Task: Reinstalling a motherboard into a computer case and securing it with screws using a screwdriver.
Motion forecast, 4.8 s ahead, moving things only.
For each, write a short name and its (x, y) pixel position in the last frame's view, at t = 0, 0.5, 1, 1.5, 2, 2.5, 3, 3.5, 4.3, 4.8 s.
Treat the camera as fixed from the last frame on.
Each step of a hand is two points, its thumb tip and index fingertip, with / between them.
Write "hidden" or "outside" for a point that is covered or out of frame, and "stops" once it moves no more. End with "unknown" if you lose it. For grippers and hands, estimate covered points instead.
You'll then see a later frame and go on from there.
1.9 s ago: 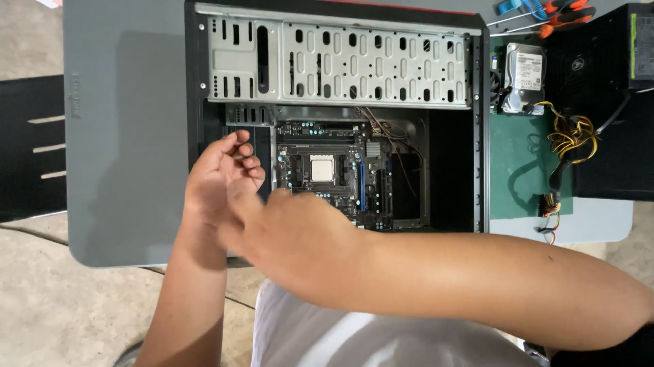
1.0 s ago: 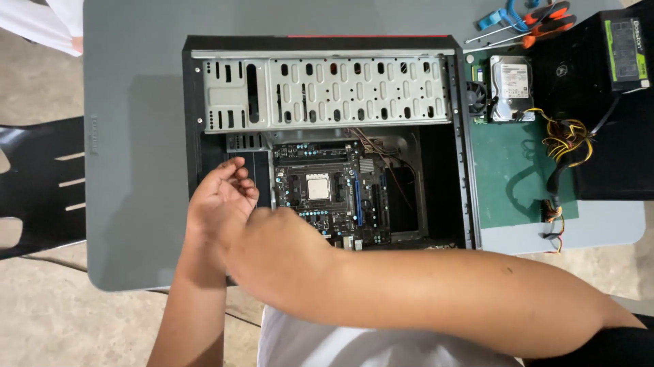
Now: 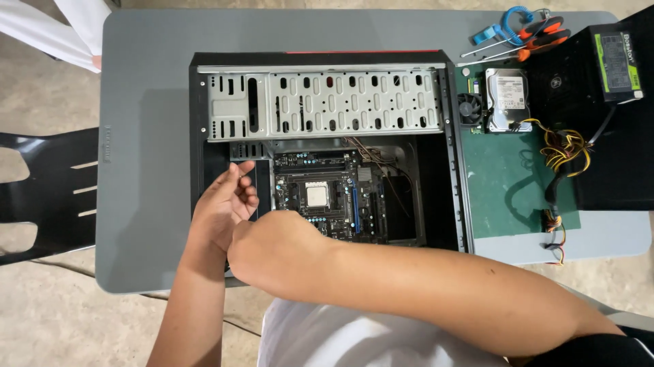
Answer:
screwdriver with black and clear handle: hidden hidden (271, 243) (439, 184) (450, 199) (449, 200) (442, 207) (430, 215) (430, 217) (441, 218)
small metal screw: hidden hidden hidden (275, 173) (296, 169) (300, 168) (305, 171) (307, 170) (313, 177) (323, 185)
left hand: (235, 165)/(250, 164) (240, 167)/(249, 173) (251, 176)/(256, 170) (268, 178)/(273, 176) (291, 167)/(296, 163) (295, 167)/(299, 162) (301, 170)/(307, 164) (302, 170)/(307, 164) (307, 174)/(317, 172) (319, 179)/(327, 181)
right hand: (277, 253)/(268, 262) (271, 243)/(272, 249) (259, 231)/(275, 218) (505, 170)/(524, 180) (516, 191)/(533, 206) (514, 195)/(531, 207) (502, 207)/(518, 215) (481, 226)/(499, 229) (476, 230)/(501, 232) (488, 226)/(512, 230)

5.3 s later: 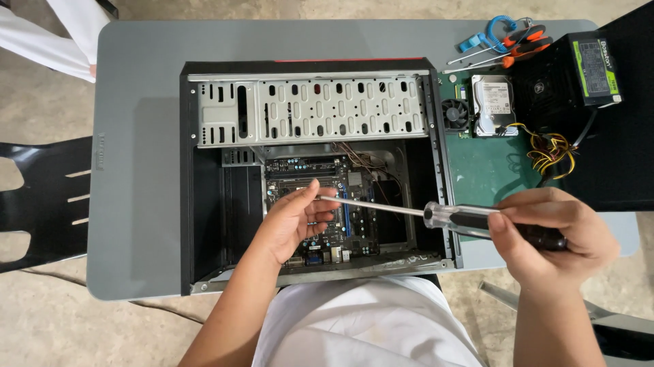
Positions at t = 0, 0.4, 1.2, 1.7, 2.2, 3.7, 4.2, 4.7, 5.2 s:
screwdriver with black and clear handle: (439, 215) (432, 198) (408, 199) (391, 199) (300, 171) hidden (242, 172) (235, 165) (237, 168)
small metal screw: (319, 197) (319, 180) (297, 180) (290, 176) hidden hidden hidden hidden hidden
left hand: (317, 183)/(335, 192) (296, 187)/(302, 176) (291, 178)/(304, 178) (283, 175)/(297, 173) (288, 190)/(287, 164) (259, 180)/(258, 187) (260, 176)/(252, 184) (267, 173)/(259, 168) (271, 178)/(259, 158)
right hand: (493, 213)/(515, 220) (483, 193)/(505, 198) (457, 195)/(477, 201) (434, 202)/(455, 204) (302, 160)/(313, 152) (251, 171)/(231, 151) (255, 165)/(251, 150) (236, 171)/(247, 152) (247, 163)/(249, 161)

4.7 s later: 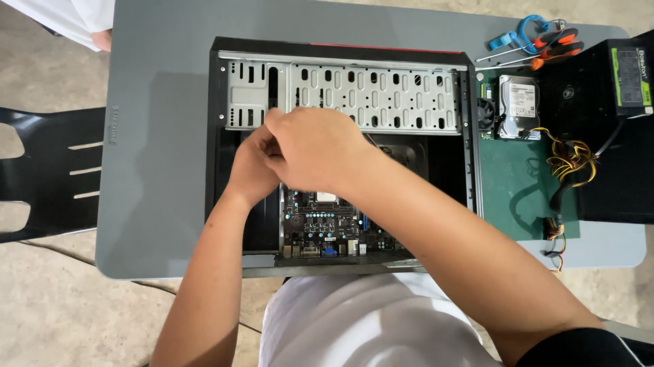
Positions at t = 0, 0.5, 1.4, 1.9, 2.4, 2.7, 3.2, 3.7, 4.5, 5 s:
screwdriver with black and clear handle: (271, 150) (272, 154) (279, 155) (281, 155) (278, 148) (281, 150) (300, 137) outside (516, 189) (411, 176)
left hand: (294, 160)/(286, 155) (300, 166)/(289, 144) (300, 161)/(299, 152) (297, 156)/(295, 153) (251, 139)/(269, 127) (246, 134)/(267, 127) (261, 139)/(281, 135) (271, 149)/(288, 146) (508, 200)/(482, 172) (404, 201)/(395, 178)
right hand: (271, 157)/(283, 138) (284, 149)/(285, 148) (288, 155)/(293, 146) (294, 162)/(276, 126) (304, 145)/(304, 149) (288, 154)/(295, 150) (288, 146)/(310, 130) outside (491, 250)/(485, 239) (536, 249)/(517, 235)

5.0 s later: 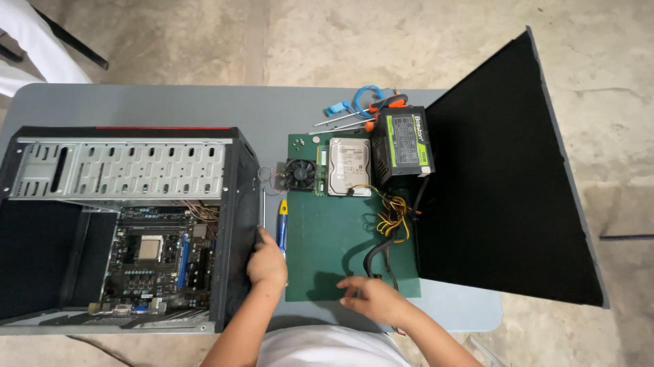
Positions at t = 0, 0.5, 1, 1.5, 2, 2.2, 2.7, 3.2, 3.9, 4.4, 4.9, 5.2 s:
screwdriver with black and clear handle: (264, 226) (267, 233) (271, 241) (271, 241) (271, 231) (269, 229) (281, 219) (364, 244) (401, 271) (381, 272) (371, 272) (360, 264)
black CPU cooler fan: (299, 174) (308, 173) (322, 217) (332, 249) (332, 249) (332, 249) (332, 249) (333, 249) (334, 249) (337, 253) stops
left hand: (265, 251)/(257, 228) (297, 185)/(304, 151) (309, 231)/(315, 204) (324, 244)/(307, 228) (294, 244)/(279, 238) (270, 241)/(266, 232) (290, 222)/(288, 223) (358, 219)/(357, 221) (336, 272)/(340, 229) (336, 274)/(343, 236) stops
right hand: (342, 302)/(337, 288) (379, 306)/(374, 293) (410, 319)/(407, 308) (407, 312)/(403, 298) (386, 307)/(383, 291) (384, 306)/(379, 288) (360, 304)/(357, 266) (427, 262)/(464, 241) (414, 272)/(454, 262) (389, 273)/(417, 266) (375, 275)/(400, 264) (367, 273)/(378, 251)

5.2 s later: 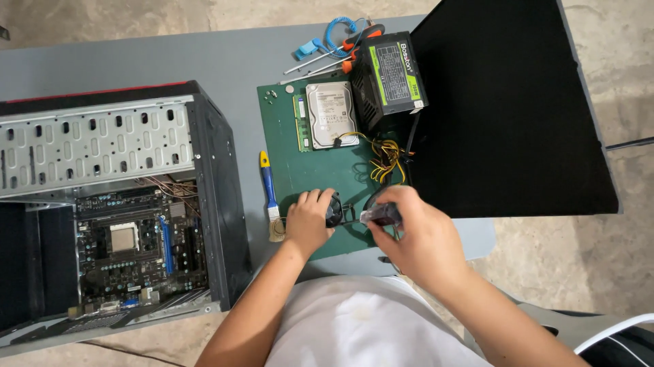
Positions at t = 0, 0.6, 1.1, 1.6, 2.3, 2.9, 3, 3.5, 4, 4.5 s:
screwdriver with black and clear handle: (370, 216) (362, 214) (363, 224) (355, 230) (361, 219) (374, 243) (371, 242) (365, 232) (360, 222) (358, 221)
right hand: (370, 224)/(379, 200) (370, 248)/(368, 247) (359, 247)/(370, 205) (379, 240)/(374, 253) (371, 234)/(367, 208) (383, 245)/(374, 249) (369, 253)/(352, 230) (372, 255)/(354, 232) (366, 244)/(369, 209) (357, 227)/(366, 208)

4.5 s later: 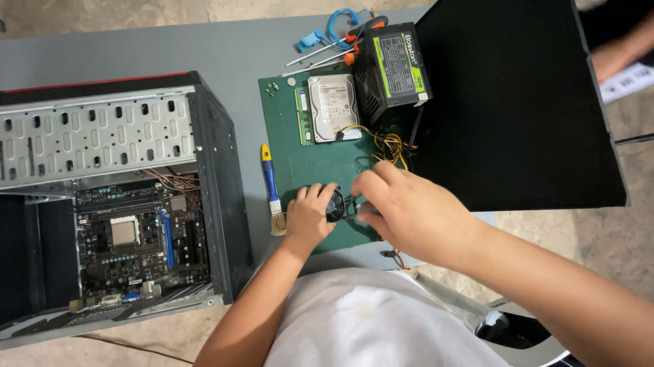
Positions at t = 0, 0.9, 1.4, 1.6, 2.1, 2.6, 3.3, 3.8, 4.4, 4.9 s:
screwdriver with black and clear handle: (365, 211) (366, 209) (362, 209) (366, 202) (377, 205) (377, 209) (371, 211) (368, 206) (365, 215) (377, 222)
right hand: (363, 218)/(372, 199) (369, 224)/(359, 204) (362, 222)/(350, 198) (365, 210)/(359, 192) (378, 212)/(380, 195) (379, 215)/(380, 199) (374, 217)/(376, 201) (372, 220)/(370, 193) (376, 225)/(358, 210) (384, 230)/(368, 230)

